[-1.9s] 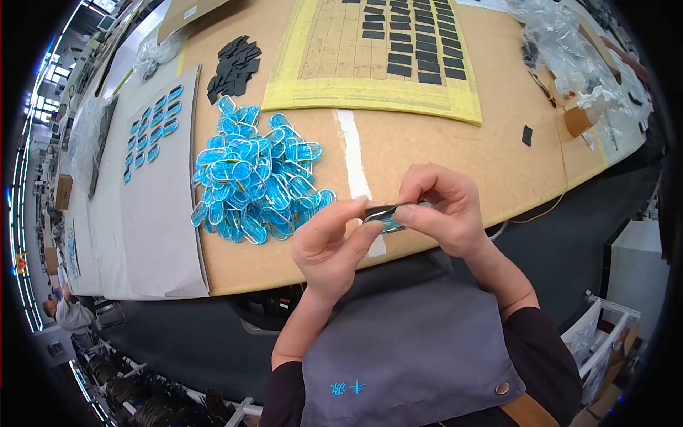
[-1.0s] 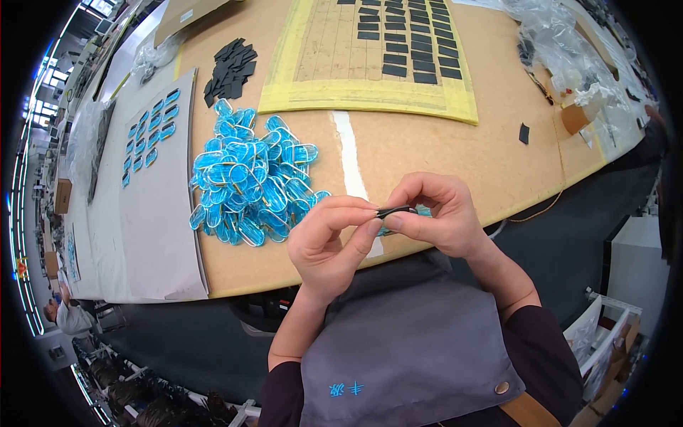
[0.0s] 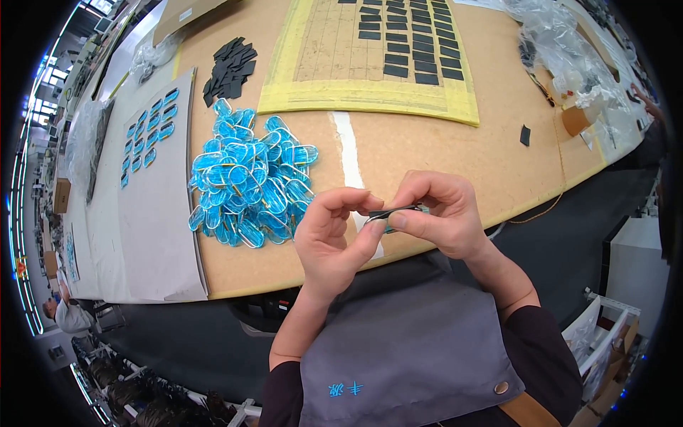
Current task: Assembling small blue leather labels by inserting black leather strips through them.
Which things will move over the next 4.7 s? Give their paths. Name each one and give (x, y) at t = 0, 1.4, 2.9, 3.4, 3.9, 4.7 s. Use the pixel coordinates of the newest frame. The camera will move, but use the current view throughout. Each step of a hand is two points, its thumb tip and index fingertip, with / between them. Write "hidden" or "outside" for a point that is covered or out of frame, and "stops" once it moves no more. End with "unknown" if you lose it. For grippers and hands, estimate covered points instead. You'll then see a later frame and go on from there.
blue oval metal-rimmed label: (386, 223) (386, 225) (381, 232) (367, 223) (373, 228) (377, 222)
black leather strip: (392, 211) (393, 212) (381, 226) (378, 239) (380, 248) (390, 233)
left hand: (379, 223)/(362, 192) (376, 224)/(374, 213) (367, 235)/(362, 222) (358, 243)/(349, 248) (357, 242)/(359, 243) (363, 238)/(363, 239)
right hand: (396, 220)/(395, 209) (394, 219)/(395, 210) (397, 232)/(395, 221) (404, 226)/(394, 198) (395, 239)/(400, 246) (380, 253)/(387, 257)

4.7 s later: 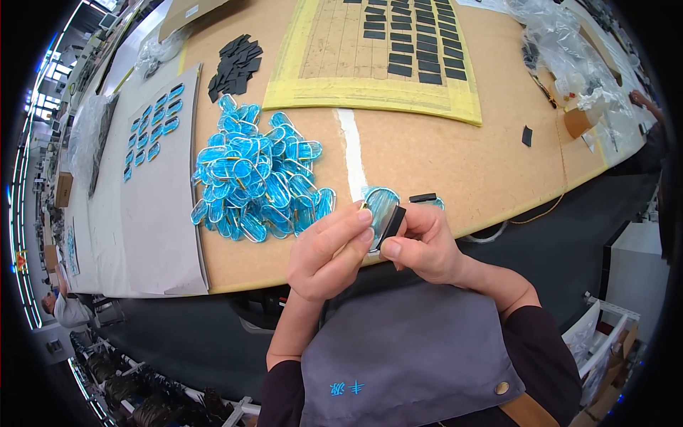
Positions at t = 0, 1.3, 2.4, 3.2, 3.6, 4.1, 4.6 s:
blue oval metal-rimmed label: (380, 216) (354, 225) (362, 232) (162, 149) (175, 145) (167, 147) (167, 147)
black leather strip: (393, 226) (366, 218) (380, 234) (160, 143) (173, 139) (167, 140) (167, 140)
left hand: (366, 231)/(366, 232) (347, 225)/(339, 214) (351, 218)/(357, 215) (160, 148)/(165, 151) (169, 145)/(174, 148) (163, 153)/(173, 151) (319, 212)/(337, 198)
right hand: (383, 246)/(390, 250) (393, 216)/(404, 228) (376, 219)/(397, 226) (368, 205)/(377, 218) (370, 209)/(379, 220) (372, 209)/(378, 220) (361, 211)/(349, 198)

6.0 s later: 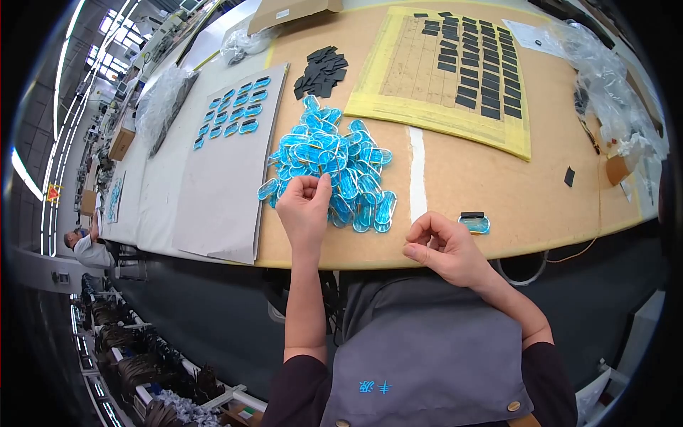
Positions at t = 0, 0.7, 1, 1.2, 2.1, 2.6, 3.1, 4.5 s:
blue oval metal-rimmed label: (326, 167) (403, 214) (410, 215) (414, 220) (409, 224) (406, 223) (412, 222) (433, 258)
black leather strip: (491, 112) (491, 112) (491, 112) (491, 112) (490, 113) (462, 165) (426, 209) (429, 244)
left hand: (327, 176)/(322, 185) (374, 206)/(391, 210) (385, 209)/(405, 205) (387, 214)/(413, 215) (401, 223)/(407, 220) (402, 224)/(407, 219) (410, 220)/(416, 203) (422, 255)/(430, 242)
right hand: (412, 250)/(416, 246) (422, 220)/(421, 211) (429, 219)/(428, 209) (434, 220)/(431, 213) (495, 117)/(497, 108) (472, 169)/(477, 167) (432, 213)/(439, 205) (436, 254)/(437, 249)

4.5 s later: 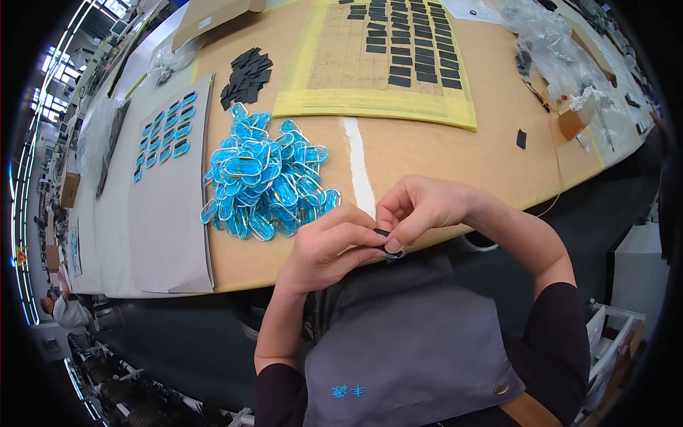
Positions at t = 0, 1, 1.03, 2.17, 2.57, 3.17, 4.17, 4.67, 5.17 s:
blue oval metal-rimmed label: (392, 253) (371, 234) (371, 234) (379, 232) (379, 231) (382, 233) (378, 234) (391, 225) (394, 223)
black leather strip: (384, 239) (377, 219) (377, 219) (383, 211) (382, 210) (387, 211) (394, 213) (389, 205) (399, 201)
left hand: (379, 252)/(384, 237) (373, 236)/(360, 231) (373, 235)/(360, 229) (374, 224)/(360, 223) unknown
right hand: (393, 248)/(393, 242) (391, 235)/(386, 222) (391, 234)/(387, 222) (392, 221)/(390, 215) (391, 221)/(390, 213) (396, 222)/(396, 212) (399, 227)/(395, 213) (406, 215)/(404, 205) (399, 215)/(396, 204)

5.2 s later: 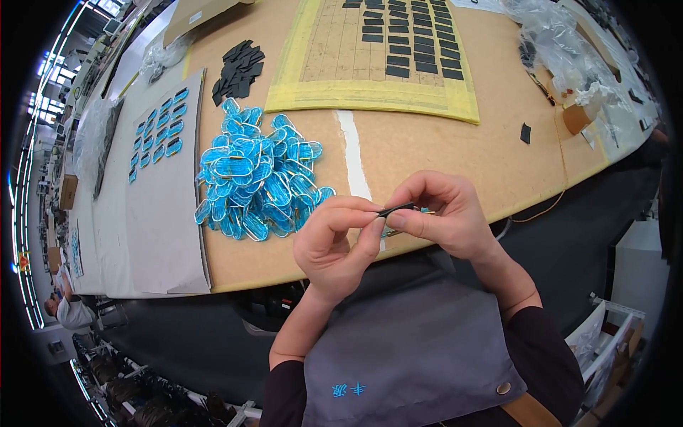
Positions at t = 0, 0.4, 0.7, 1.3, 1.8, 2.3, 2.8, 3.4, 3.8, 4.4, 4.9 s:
blue oval metal-rimmed label: (391, 227) (391, 228) (392, 228) (391, 226) (392, 228) (392, 228) (391, 232) (390, 222) (365, 231) stops
black leather strip: (395, 209) (397, 210) (396, 211) (399, 208) (400, 209) (400, 211) (399, 215) (391, 209) (377, 221) (379, 219) (382, 227)
left hand: (379, 224)/(372, 217) (380, 223)/(370, 218) (382, 225)/(371, 217) (382, 221)/(378, 204) (380, 221)/(377, 205) (381, 220)/(377, 207) (379, 224)/(375, 212) (381, 218)/(376, 207) (374, 221)/(370, 213) (364, 211)/(369, 218) (366, 214)/(377, 223)
right hand: (395, 219)/(393, 206) (395, 219)/(392, 208) (396, 219)/(395, 209) (399, 215)/(400, 207) (399, 216)/(400, 208) (397, 219)/(399, 209) (399, 222)/(401, 214) (403, 214)/(405, 207) (397, 221)/(398, 216) (389, 234)/(400, 237) (384, 236)/(405, 244)

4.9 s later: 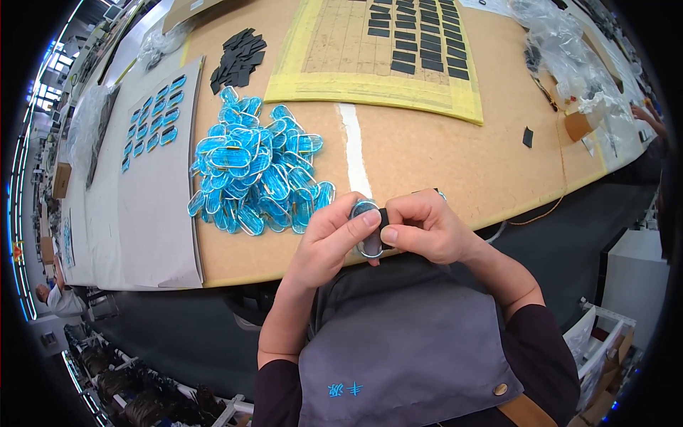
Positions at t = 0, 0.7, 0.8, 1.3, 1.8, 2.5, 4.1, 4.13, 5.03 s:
blue oval metal-rimmed label: (367, 230) (374, 234) (372, 236) (372, 238) (357, 238) (196, 175) (117, 189) stops
black leather strip: (384, 226) (393, 235) (390, 237) (389, 245) (375, 240) (198, 166) (118, 181) stops
blue oval metal-rimmed label: (229, 157) (229, 157) (229, 157) (229, 157) (229, 157) (229, 157) (227, 159) (227, 160) (330, 218)
left hand: (369, 212)/(379, 221) (369, 217)/(380, 227) (369, 217)/(379, 228) (372, 228)/(381, 233) (357, 240)/(357, 230) (195, 183)/(186, 174) (229, 165)/(220, 144) (231, 167)/(221, 146) (324, 230)/(309, 202)
right hand: (386, 235)/(407, 244) (391, 231)/(410, 238) (392, 231)/(411, 238) (390, 234)/(407, 240) (394, 228)/(406, 224) (396, 211)/(404, 213) (386, 203)/(393, 205) (385, 204)/(393, 206) (363, 222)/(357, 213)

